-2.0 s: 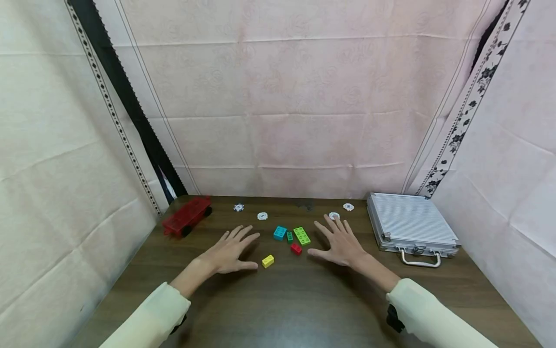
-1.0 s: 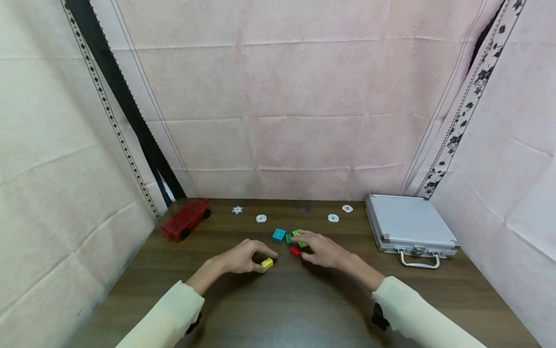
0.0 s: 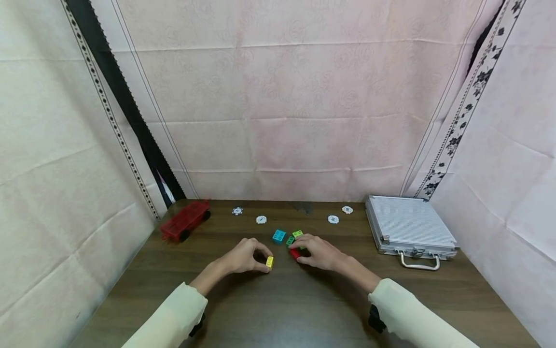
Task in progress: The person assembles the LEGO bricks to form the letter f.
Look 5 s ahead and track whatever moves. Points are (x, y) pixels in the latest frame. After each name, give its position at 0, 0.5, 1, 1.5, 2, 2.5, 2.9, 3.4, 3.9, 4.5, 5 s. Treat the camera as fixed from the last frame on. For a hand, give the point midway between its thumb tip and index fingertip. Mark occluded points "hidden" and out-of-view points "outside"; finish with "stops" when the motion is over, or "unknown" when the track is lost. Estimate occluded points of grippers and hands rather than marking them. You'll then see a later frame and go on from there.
small red LEGO brick: (295, 253) (288, 252) (274, 256) stops
long lime green LEGO brick: (298, 235) (298, 235) (298, 235) (298, 235) (298, 235) (298, 235) (298, 235) (300, 241) (304, 240) (306, 239) (288, 246)
right hand: (291, 254) (284, 253) (269, 259) (269, 257) (268, 258) (268, 259) (284, 242) (299, 236) (301, 240) (302, 240) (284, 246)

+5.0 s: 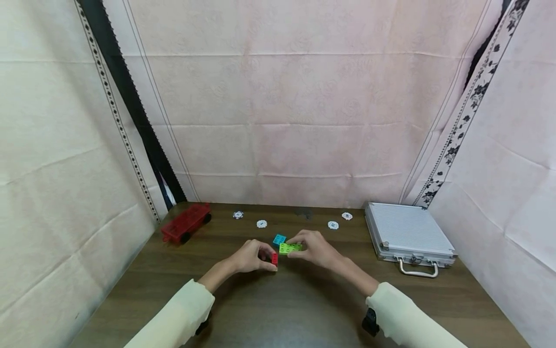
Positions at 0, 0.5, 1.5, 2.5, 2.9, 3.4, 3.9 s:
long lime green LEGO brick: (290, 248) (278, 255) (277, 256) (276, 257) (272, 253) stops
right hand: (285, 249) (273, 256) (271, 257) (289, 242) stops

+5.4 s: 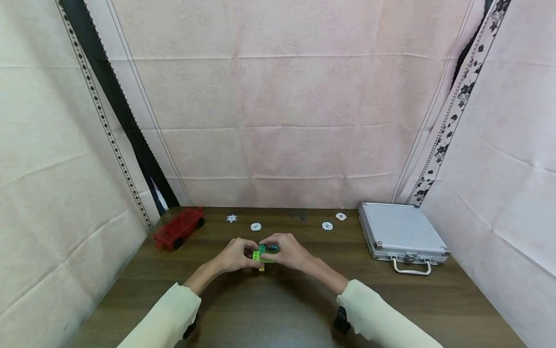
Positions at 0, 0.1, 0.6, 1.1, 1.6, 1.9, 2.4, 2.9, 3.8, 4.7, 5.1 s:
right hand: (258, 251) (258, 251) (258, 252) (257, 252) (256, 252) (256, 252) (257, 253) (261, 249) (276, 241) (276, 250) (278, 247)

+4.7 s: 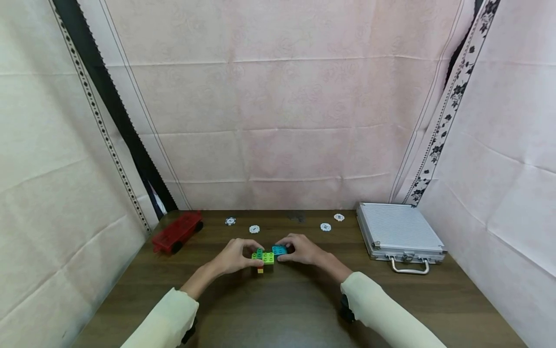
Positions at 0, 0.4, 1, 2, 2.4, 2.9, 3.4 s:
square blue LEGO brick: (279, 250) (282, 248) (277, 239) (263, 249) stops
right hand: (275, 252) (277, 249) (272, 241) (259, 250) (259, 251) (259, 251) (264, 246)

